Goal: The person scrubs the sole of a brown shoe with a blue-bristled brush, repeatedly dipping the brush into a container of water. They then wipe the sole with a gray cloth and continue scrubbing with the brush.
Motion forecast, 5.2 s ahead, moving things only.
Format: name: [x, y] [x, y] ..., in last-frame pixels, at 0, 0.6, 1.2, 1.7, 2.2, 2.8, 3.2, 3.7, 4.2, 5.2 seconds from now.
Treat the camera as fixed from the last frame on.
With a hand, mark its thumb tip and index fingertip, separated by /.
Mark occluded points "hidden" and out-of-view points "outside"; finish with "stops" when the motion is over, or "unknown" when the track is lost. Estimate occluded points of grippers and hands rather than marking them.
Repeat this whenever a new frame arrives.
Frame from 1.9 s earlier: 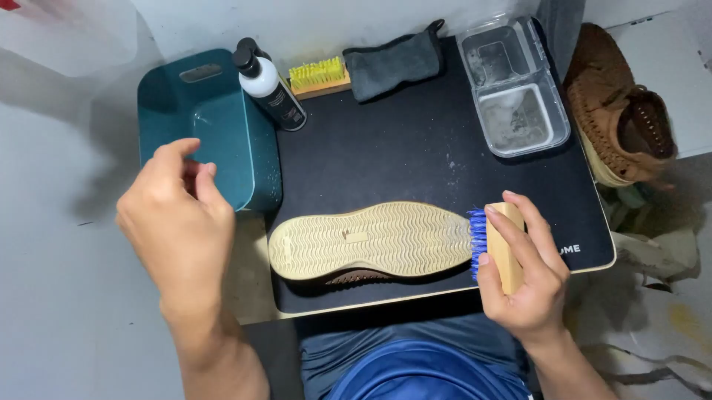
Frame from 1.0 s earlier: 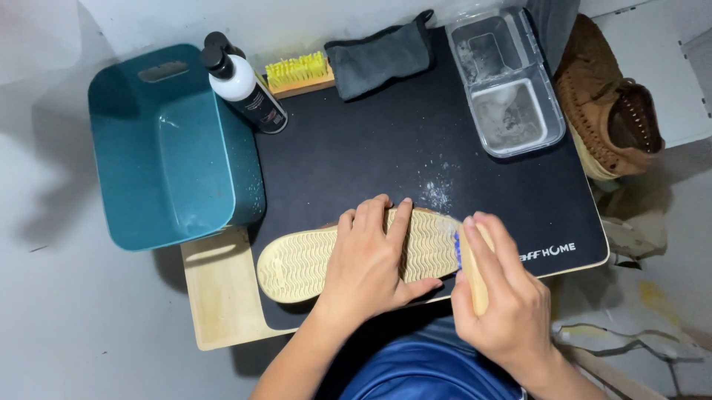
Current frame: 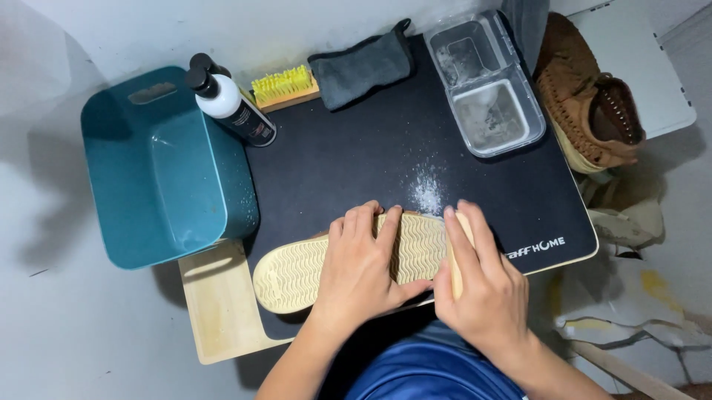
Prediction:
brown shoe with cream sole: [332, 268] [329, 266] [331, 261] [332, 262] [336, 262] [339, 261] [373, 252] [360, 258] [346, 259] [352, 242]
blue-bristled wooden brush: [458, 253] [455, 279] [444, 281] [475, 239] [473, 217] [497, 219] [492, 251] [473, 240] [463, 261] [456, 256]
left hand: [438, 278]/[396, 209] [434, 278]/[393, 207] [435, 275]/[394, 206] [438, 281]/[395, 205] [441, 279]/[398, 205] [445, 278]/[403, 204] [435, 287]/[389, 212] [324, 296]/[249, 258] [354, 294]/[237, 227] [388, 254]/[331, 215]
right hand: [450, 260]/[447, 214] [447, 276]/[443, 240] [438, 281]/[431, 247] [472, 243]/[476, 203] [469, 219]/[474, 181] [498, 221]/[516, 177] [483, 261]/[526, 214] [471, 249]/[488, 197] [465, 270]/[469, 212] [462, 261]/[477, 216]

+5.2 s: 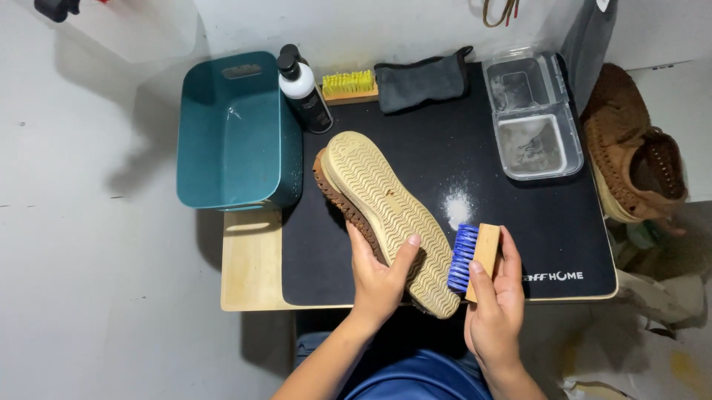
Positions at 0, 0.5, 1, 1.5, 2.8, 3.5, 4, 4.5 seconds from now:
blue-bristled wooden brush: [474, 261] [466, 244] [446, 260] [423, 308] [443, 288] [444, 241] [456, 216] [446, 280]
left hand: [414, 236]/[370, 196] [394, 245]/[345, 210] [385, 246]/[344, 213] [387, 247]/[347, 215] [389, 243]/[352, 215] [388, 241]/[351, 211] stops
right hand: [479, 265]/[501, 229] [467, 267]/[479, 231] [425, 261]/[446, 242] [408, 311]/[417, 292] [427, 287]/[443, 274] [427, 250]/[441, 233] [436, 218]/[456, 205] [431, 279]/[445, 266]

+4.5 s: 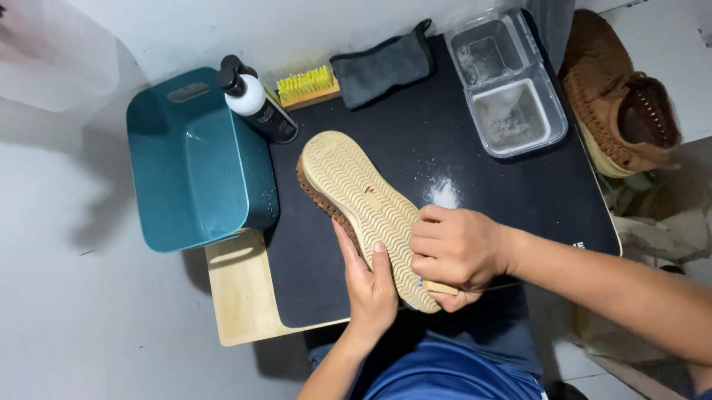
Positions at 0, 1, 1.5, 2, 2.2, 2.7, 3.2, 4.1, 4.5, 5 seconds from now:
blue-bristled wooden brush: [441, 284] [431, 301] [452, 352] [449, 313] [442, 290] [437, 339] [420, 293] [424, 295] [426, 296] [436, 280]
right hand: [424, 286]/[437, 268] [443, 376]/[435, 358] [447, 365]/[445, 331] [435, 317]/[441, 292] [424, 284]/[441, 270] [422, 339]/[434, 315] [435, 378]/[434, 353] [440, 355]/[444, 333] [444, 387]/[445, 359] [432, 322]/[442, 302]

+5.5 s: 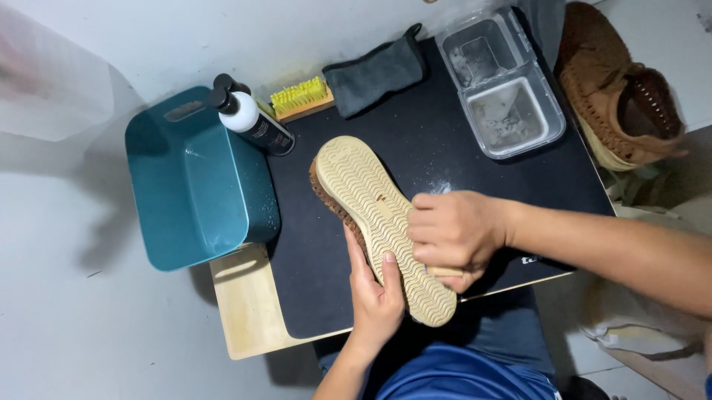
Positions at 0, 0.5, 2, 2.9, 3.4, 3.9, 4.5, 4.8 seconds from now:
brown shoe with cream sole: [383, 227] [385, 228] [385, 219] [373, 230] [378, 238] [386, 238] [383, 234] [377, 242]
blue-bristled wooden brush: [446, 270] [444, 262] hidden [502, 246] [515, 274] [517, 276] [512, 272] [519, 266]
left hand: [388, 257]/[346, 223] [388, 258]/[347, 223] [389, 256]/[348, 221] [366, 258]/[341, 216] [378, 265]/[340, 225] [390, 279]/[339, 235] [381, 254]/[391, 228] [401, 264]/[402, 240]
right hand: [429, 275]/[440, 253] [430, 263]/[439, 244] [452, 383]/[444, 351] [498, 239]/[492, 223] [479, 285]/[488, 257] [489, 277]/[497, 257] [476, 280]/[495, 253] [475, 275]/[494, 254]

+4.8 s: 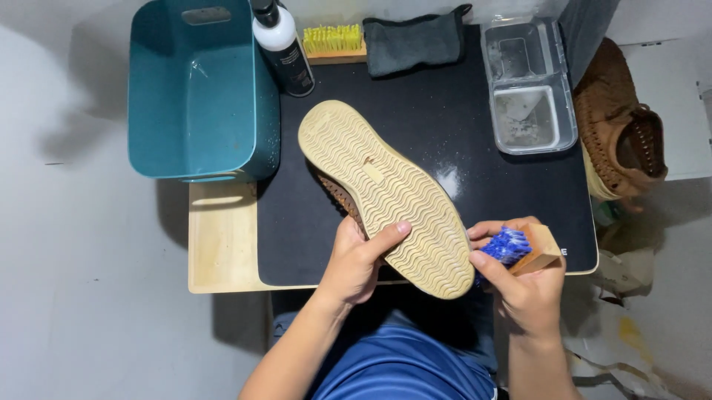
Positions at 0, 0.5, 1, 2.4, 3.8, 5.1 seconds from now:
brown shoe with cream sole: [387, 200] [388, 228] [359, 233] [333, 221] [334, 207] [352, 203]
blue-bristled wooden brush: [516, 251] [570, 235] [556, 245] [416, 243] hidden hidden
left hand: [408, 225]/[411, 205] [401, 242]/[387, 208] [363, 246]/[350, 205] [388, 224]/[375, 203] [391, 224]/[381, 203] [401, 226]/[371, 267]
right hand: [472, 252]/[494, 237] [615, 230]/[578, 222] [597, 228]/[564, 206] [400, 240]/[420, 231] [416, 240]/[429, 231] [426, 294]/[435, 281]

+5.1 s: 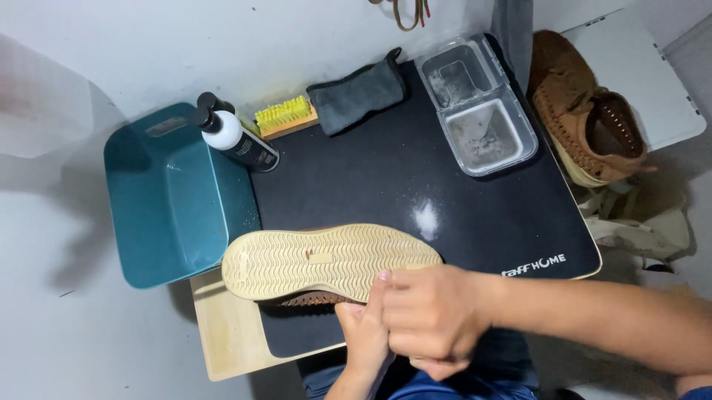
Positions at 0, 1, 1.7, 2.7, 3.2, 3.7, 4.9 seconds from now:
brown shoe with cream sole: [332, 264] [335, 264] [337, 266] [342, 267] [345, 270] [320, 285] [329, 269]
blue-bristled wooden brush: hidden [432, 251] [481, 257] [559, 270] [551, 266] [527, 255] [542, 186]
left hand: [385, 274]/[364, 325] [390, 274]/[362, 323] [385, 276]/[377, 257] [348, 318]/[331, 220] [365, 307]/[308, 254] [309, 377]/[255, 293] [325, 338]/[264, 285]
right hand: [408, 355]/[417, 337] [420, 251]/[432, 237] [486, 246]/[473, 252] [637, 242]/[567, 259] [639, 253]/[559, 245] [567, 252]/[537, 230] [552, 180]/[551, 125]

